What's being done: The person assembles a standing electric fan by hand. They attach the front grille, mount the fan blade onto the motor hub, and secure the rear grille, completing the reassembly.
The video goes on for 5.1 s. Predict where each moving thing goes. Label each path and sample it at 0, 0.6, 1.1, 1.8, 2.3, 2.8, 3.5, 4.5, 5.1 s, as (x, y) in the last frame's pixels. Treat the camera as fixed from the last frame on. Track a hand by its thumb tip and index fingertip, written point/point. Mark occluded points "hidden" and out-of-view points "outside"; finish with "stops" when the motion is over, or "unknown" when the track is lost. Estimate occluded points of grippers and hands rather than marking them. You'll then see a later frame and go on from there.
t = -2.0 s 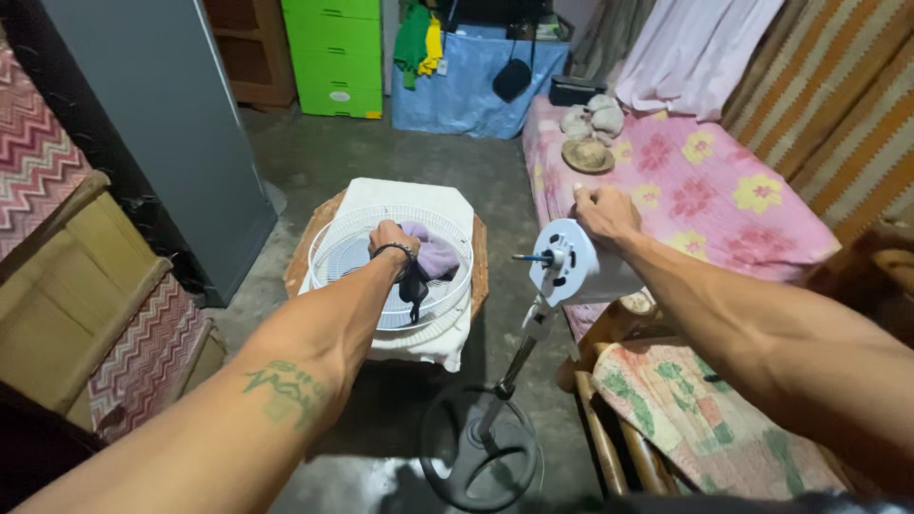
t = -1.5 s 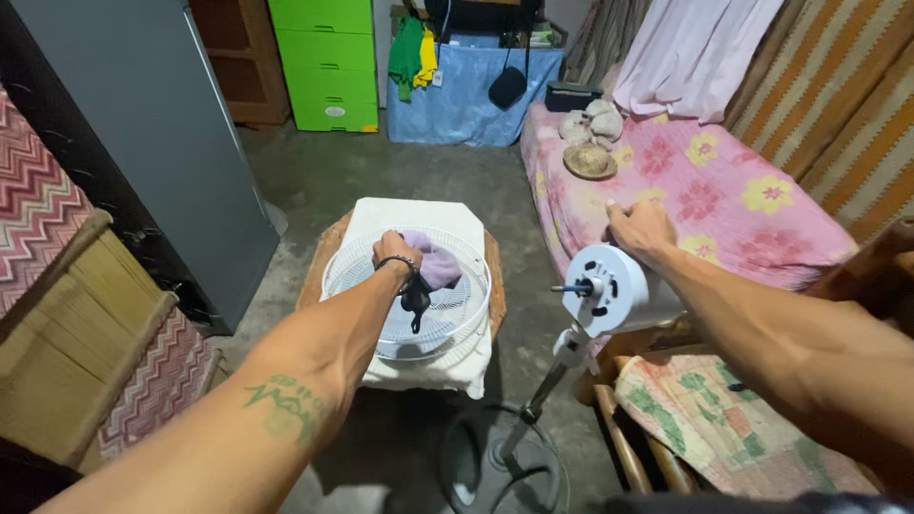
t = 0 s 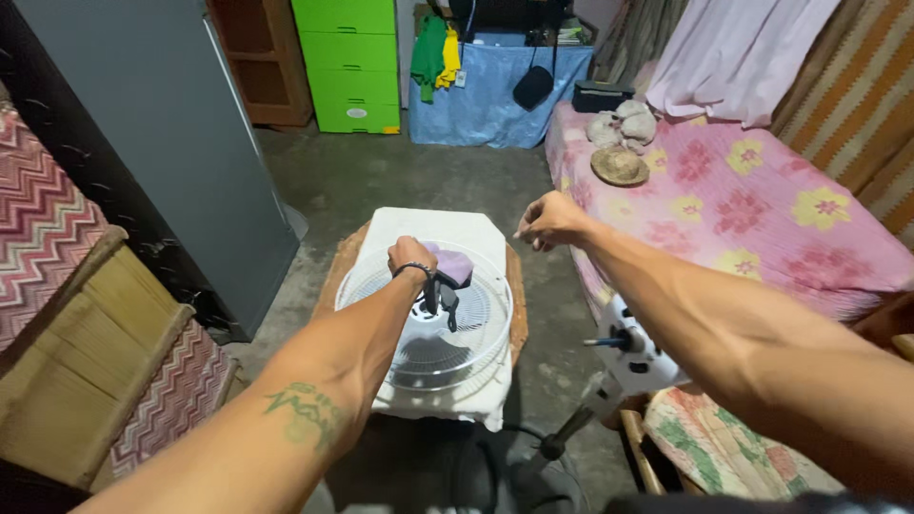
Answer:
white wire rear grille with slotted hub: (426, 307) (422, 306) (428, 307) (429, 305) (428, 301) (428, 308) (431, 303) (435, 296) (458, 263)
purple and black cloth: (446, 274) (388, 293) (393, 277) (400, 250) stops
left hand: (424, 252)/(421, 250) (374, 257)/(362, 248) (374, 238)/(369, 232) (404, 350)/(407, 337) (417, 372)/(425, 360) (417, 387)/(426, 373) (417, 375)/(420, 365) (426, 346)/(417, 345) (411, 333)/(400, 314)
right hand: (517, 235)/(524, 234) (480, 266)/(487, 274) (501, 295)/(505, 302) (508, 309)/(514, 318) (514, 319)/(521, 330) (492, 339)/(502, 341) (488, 335)/(496, 342) (496, 303)/(504, 314) (544, 261)/(554, 268)

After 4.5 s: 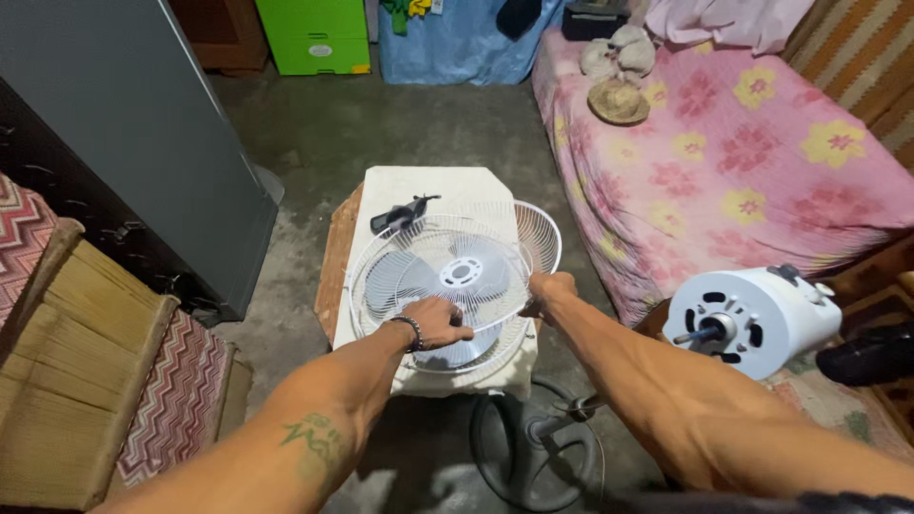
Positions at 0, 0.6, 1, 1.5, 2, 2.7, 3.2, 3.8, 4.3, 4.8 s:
white wire rear grille with slotted hub: (460, 273) (486, 235) (515, 232) (525, 225) (526, 244) (552, 289) (622, 316) (688, 345) (706, 352) (724, 339)
left hand: (465, 335)/(451, 331) (441, 317)/(425, 296) (501, 308)/(487, 300) (531, 307)/(502, 276) (548, 342)/(509, 304) (592, 409)/(530, 324) (663, 426)/(595, 327) (737, 460)/(659, 339) (747, 433)/(659, 324) (733, 389)/(671, 325)
right hand: (529, 277)/(536, 287) (593, 232)/(601, 239) (636, 228)/(632, 230) (663, 224)/(658, 228) (703, 248)/(688, 257) (791, 316)/(769, 318) (900, 364)/(865, 354) outside outside outside

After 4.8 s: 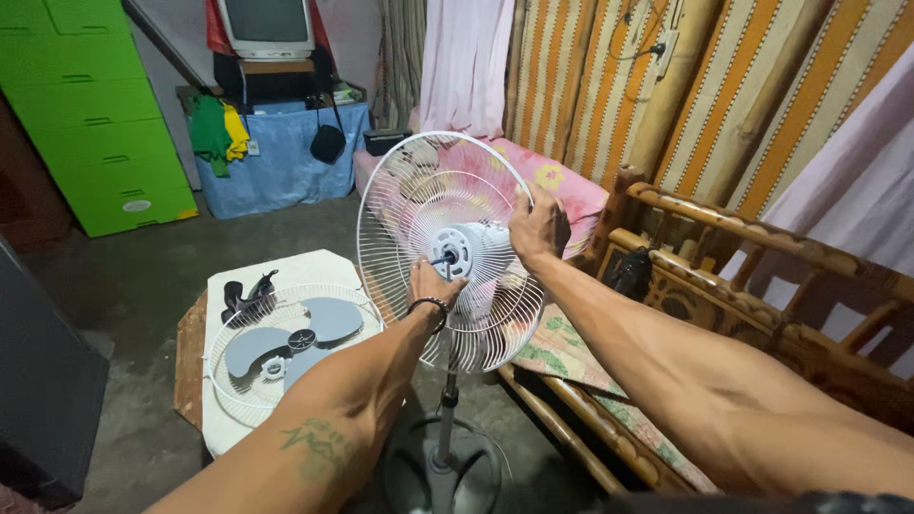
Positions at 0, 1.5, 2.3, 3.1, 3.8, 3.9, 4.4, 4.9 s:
left hand: (466, 279)/(429, 261) (464, 274)/(438, 255) (467, 274)/(451, 253) (458, 270)/(456, 256) (453, 270)/(451, 254) (456, 271)/(449, 254) (447, 266)/(443, 254) (445, 262)/(445, 248)
right hand: (520, 185)/(520, 180) (506, 177)/(506, 172) (499, 173)/(498, 155) (493, 177)/(494, 160) (472, 229)/(458, 210) (487, 244)/(475, 221) (497, 262)/(478, 223) (494, 263)/(480, 226)

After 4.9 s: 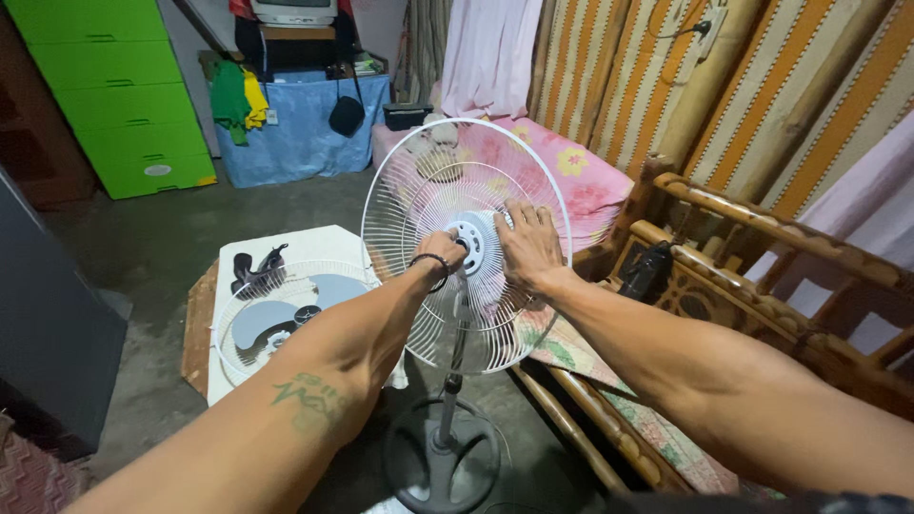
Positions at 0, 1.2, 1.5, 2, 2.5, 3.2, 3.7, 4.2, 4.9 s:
white wire rear grille with slotted hub: (466, 246) (473, 237) (469, 238) (470, 243) (466, 238) (474, 241) (472, 244) (476, 240) (481, 235)
left hand: (459, 250)/(460, 235) (472, 242)/(467, 229) (470, 237)/(462, 226) (476, 242)/(459, 233) (474, 244)/(460, 231) (471, 240)/(468, 232) (468, 244)/(455, 245) (470, 240)/(460, 246) (481, 240)/(464, 246)
right hand: (513, 255)/(500, 214) (520, 237)/(508, 199) (508, 232)/(494, 201) (498, 199)/(475, 164) (484, 266)/(487, 266) (497, 241)/(474, 253) (500, 236)/(462, 251) (505, 227)/(474, 254) (520, 226)/(500, 252)

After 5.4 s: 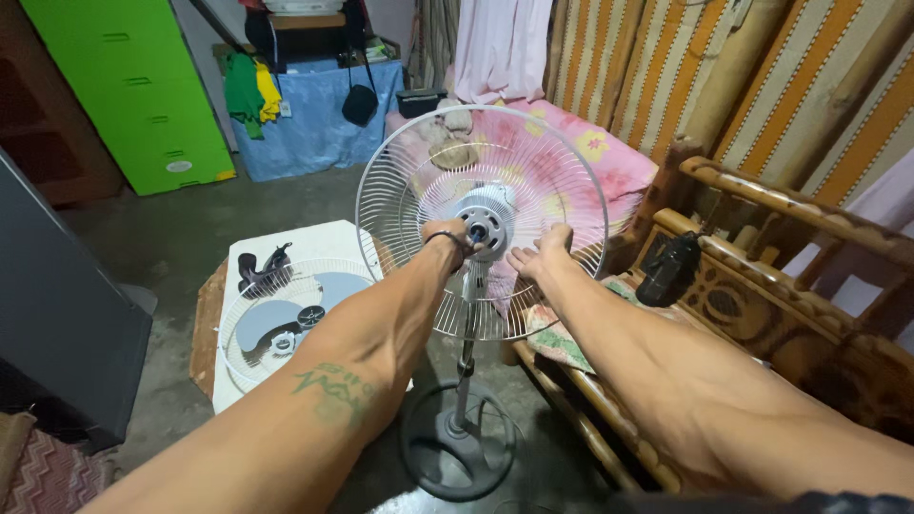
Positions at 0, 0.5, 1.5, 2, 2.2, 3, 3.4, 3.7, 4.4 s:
white wire rear grille with slotted hub: (480, 228) (473, 227) (512, 232) (504, 234) (501, 228) (500, 228) (501, 227) (498, 226) (485, 221)
left hand: (458, 223)/(458, 229) (431, 219)/(438, 223) (463, 213)/(473, 228) (466, 206)/(465, 222) (461, 202)/(446, 217) (467, 208)/(439, 222) (478, 210)/(482, 220) (494, 222)/(481, 228) (487, 230)/(469, 230)
right hand: (554, 224)/(532, 240) (542, 226)/(526, 239) (567, 241)/(556, 242) (565, 236)/(559, 241) (559, 234)/(558, 238) (562, 236)/(560, 240) (545, 231)/(549, 240) (524, 228)/(522, 239) (493, 230)/(507, 236)

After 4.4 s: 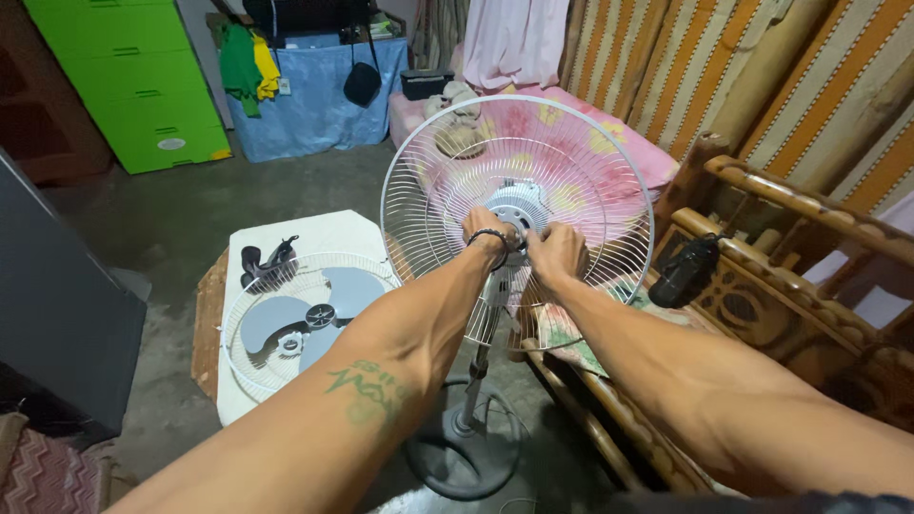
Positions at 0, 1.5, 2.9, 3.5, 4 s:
left hand: (515, 234)/(495, 233) (465, 240)/(459, 245) (420, 200)/(384, 188) (480, 215)/(462, 224) (463, 213)/(446, 232)
right hand: (524, 235)/(538, 243) (549, 255)/(552, 253) (629, 281)/(647, 294) (605, 244)/(589, 260) (592, 254)/(569, 278)

